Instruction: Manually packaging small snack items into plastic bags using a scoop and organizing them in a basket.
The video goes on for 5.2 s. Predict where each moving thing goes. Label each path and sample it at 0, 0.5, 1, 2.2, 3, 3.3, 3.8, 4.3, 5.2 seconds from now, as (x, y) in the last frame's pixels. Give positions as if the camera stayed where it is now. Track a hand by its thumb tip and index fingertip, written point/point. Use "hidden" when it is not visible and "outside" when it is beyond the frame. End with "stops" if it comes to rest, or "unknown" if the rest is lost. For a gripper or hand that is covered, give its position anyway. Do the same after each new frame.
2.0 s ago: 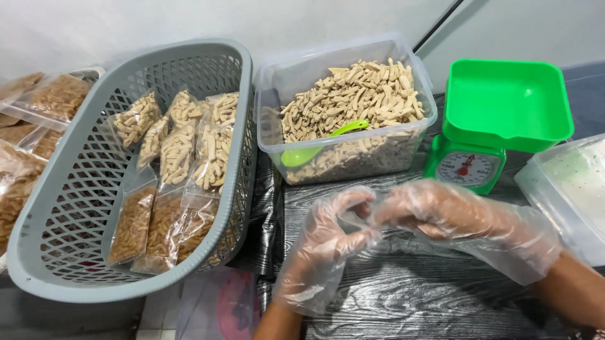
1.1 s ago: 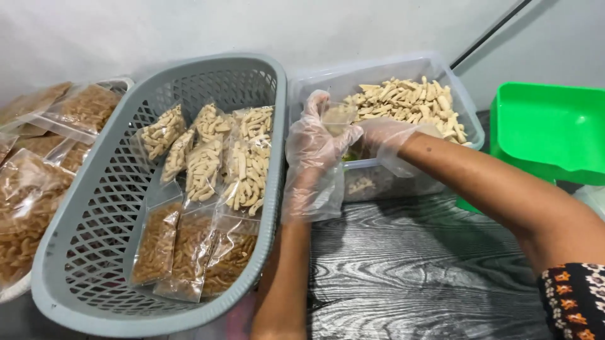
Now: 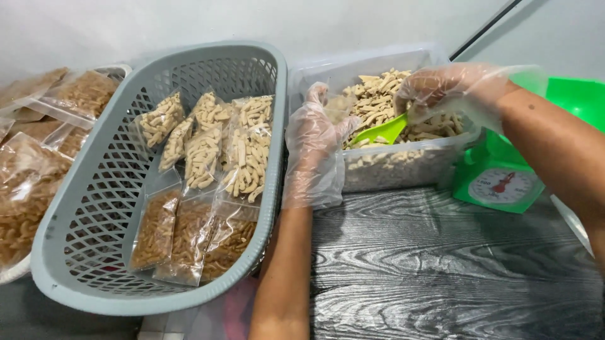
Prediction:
lime green plastic scoop: (386, 132) (391, 59) (373, 40) (371, 138) (382, 61) (369, 55) (345, 111) (354, 97) (379, 58)
left hand: (363, 121)/(330, 92) (359, 120)/(328, 91) (363, 116)/(324, 83) (362, 123)/(326, 93) (359, 119)/(325, 91) (349, 115)/(328, 94) (362, 126)/(310, 63) (358, 130)/(329, 93) (357, 129)/(328, 94)
right hand: (408, 118)/(398, 122) (432, 49)/(420, 44) (396, 17)/(397, 26) (407, 111)/(401, 108) (413, 61)/(409, 48) (405, 49)/(413, 56) (383, 93)/(387, 104) (356, 123)/(349, 129) (405, 54)/(395, 31)

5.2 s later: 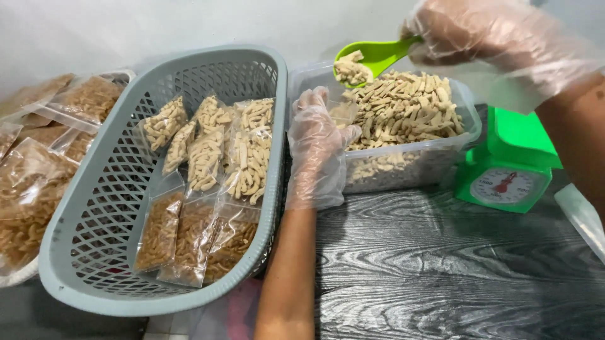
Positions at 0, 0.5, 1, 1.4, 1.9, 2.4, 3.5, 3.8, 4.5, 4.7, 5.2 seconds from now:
lime green plastic scoop: (378, 56) (357, 51) (354, 142) (382, 122) (379, 58) (370, 113) (359, 150) stops
small clear zip bag: (341, 115) (340, 106) (335, 109) (336, 110) (342, 110) (331, 106) (368, 95) (381, 105) (383, 154) (381, 175) (387, 212)
left hand: (358, 128)/(329, 93) (358, 115)/(326, 86) (360, 121)/(320, 89) (357, 122)/(319, 91) (356, 124)/(326, 89) (360, 109)/(318, 77) (376, 112)/(354, 72) (398, 106)/(384, 67) (419, 177)/(399, 132) (418, 189)/(402, 155) (415, 236)/(402, 190)
right hand: (404, 51)/(395, 29) (370, 21)/(391, 47) (367, 139)/(368, 137) (406, 118)/(396, 115) (414, 59)/(406, 57) (413, 92)/(423, 110) (398, 54)/(391, 58) (389, 64)/(384, 26) (399, 127)/(387, 103) (408, 150)/(392, 139) (407, 205)/(394, 192)

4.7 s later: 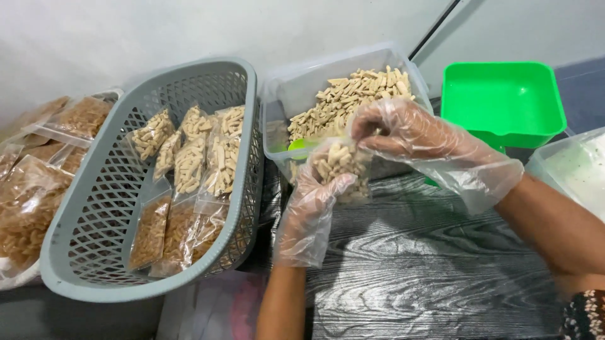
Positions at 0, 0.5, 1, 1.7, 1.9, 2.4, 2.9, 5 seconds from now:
small clear zip bag: (340, 166) (352, 200) (361, 221) (353, 241) (352, 242) (351, 248) (351, 247) (348, 216)
left hand: (370, 176)/(358, 146) (375, 220)/(365, 180) (379, 225)/(373, 205) (370, 255)/(372, 230) (373, 255)/(374, 230) (373, 256)/(378, 231) (343, 242)/(370, 210) (360, 232)/(360, 205)
right hand: (364, 141)/(349, 133) (371, 193)/(359, 183) (370, 198)/(366, 193) (389, 220)/(395, 233) (386, 231)/(382, 231) (383, 249)/(385, 241) (386, 235)/(375, 227) (406, 200)/(398, 206)

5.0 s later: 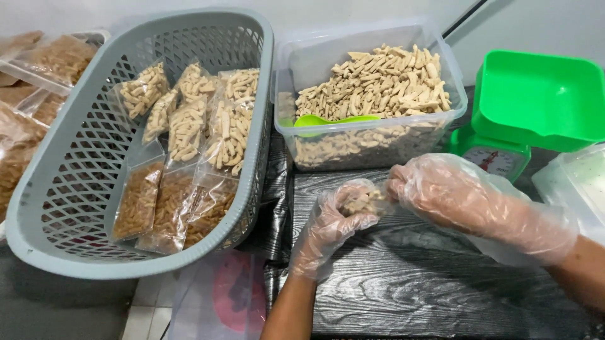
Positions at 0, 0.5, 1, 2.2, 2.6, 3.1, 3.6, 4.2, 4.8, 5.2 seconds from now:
small clear zip bag: (364, 202) (366, 201) (369, 201) (579, 86) (554, 111) (560, 99) (559, 90) (411, 219) (363, 230) (368, 233)
left hand: (378, 220)/(377, 191) (377, 218)/(378, 187) (371, 218)/(373, 187) (566, 106)/(554, 61) (525, 121)/(531, 109) (506, 131)/(516, 109) (515, 128)/(509, 78) (403, 192)/(404, 180) (349, 194)/(354, 204) (342, 207)/(342, 186)
right hand: (421, 190)/(411, 195) (415, 187)/(408, 192) (399, 88)/(389, 76) outside (557, 128)/(561, 114) (549, 141)/(557, 119) (596, 66)/(599, 78) (429, 177)/(423, 169) (379, 195)/(378, 199) (380, 198)/(379, 207)

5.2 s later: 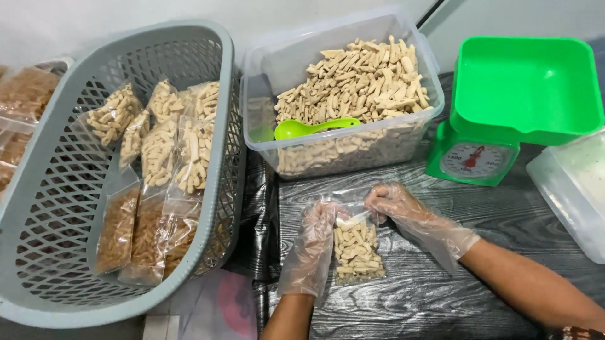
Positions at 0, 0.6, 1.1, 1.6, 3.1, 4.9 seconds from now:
small clear zip bag: (356, 243) (366, 249) (361, 230) (358, 224) (137, 110) (157, 103)
left hand: (326, 219)/(326, 196) (346, 208)/(350, 215) (361, 240)/(354, 206) (338, 251)/(337, 196) (68, 212)/(49, 168) (387, 234)/(393, 217)
right hand: (368, 203)/(369, 211) (369, 211)/(371, 215) (372, 190)/(366, 193) (354, 240)/(340, 206) (115, 84)/(140, 101) outside

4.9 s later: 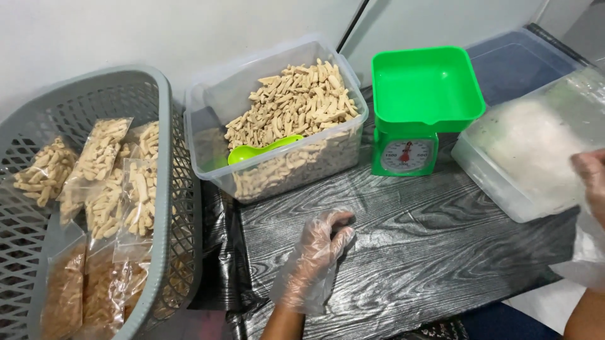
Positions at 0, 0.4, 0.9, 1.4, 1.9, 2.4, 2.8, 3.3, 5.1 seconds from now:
lime green plastic scoop: (260, 151) (260, 151) (260, 151) (260, 151) (260, 151) (268, 145) (256, 129) (274, 145) (244, 54)
small clear zip bag: (548, 156) (427, 228) (353, 244) (360, 237) (258, 203) (225, 120) stops
left hand: (352, 230)/(355, 214) (412, 285)/(425, 240) (397, 273)/(370, 208) (391, 276)/(346, 202) (297, 193)/(252, 168) (255, 117)/(206, 89) (256, 116)/(207, 86) (256, 114)/(208, 87) (250, 109)/(210, 89)
right hand: (575, 165)/(572, 166) (472, 215)/(465, 209) (386, 206)/(365, 202) (372, 217)/(353, 203) (346, 185)/(333, 162) (271, 140)/(270, 133) (267, 134)/(265, 132) (276, 139)/(271, 135) (243, 17)/(259, 26)

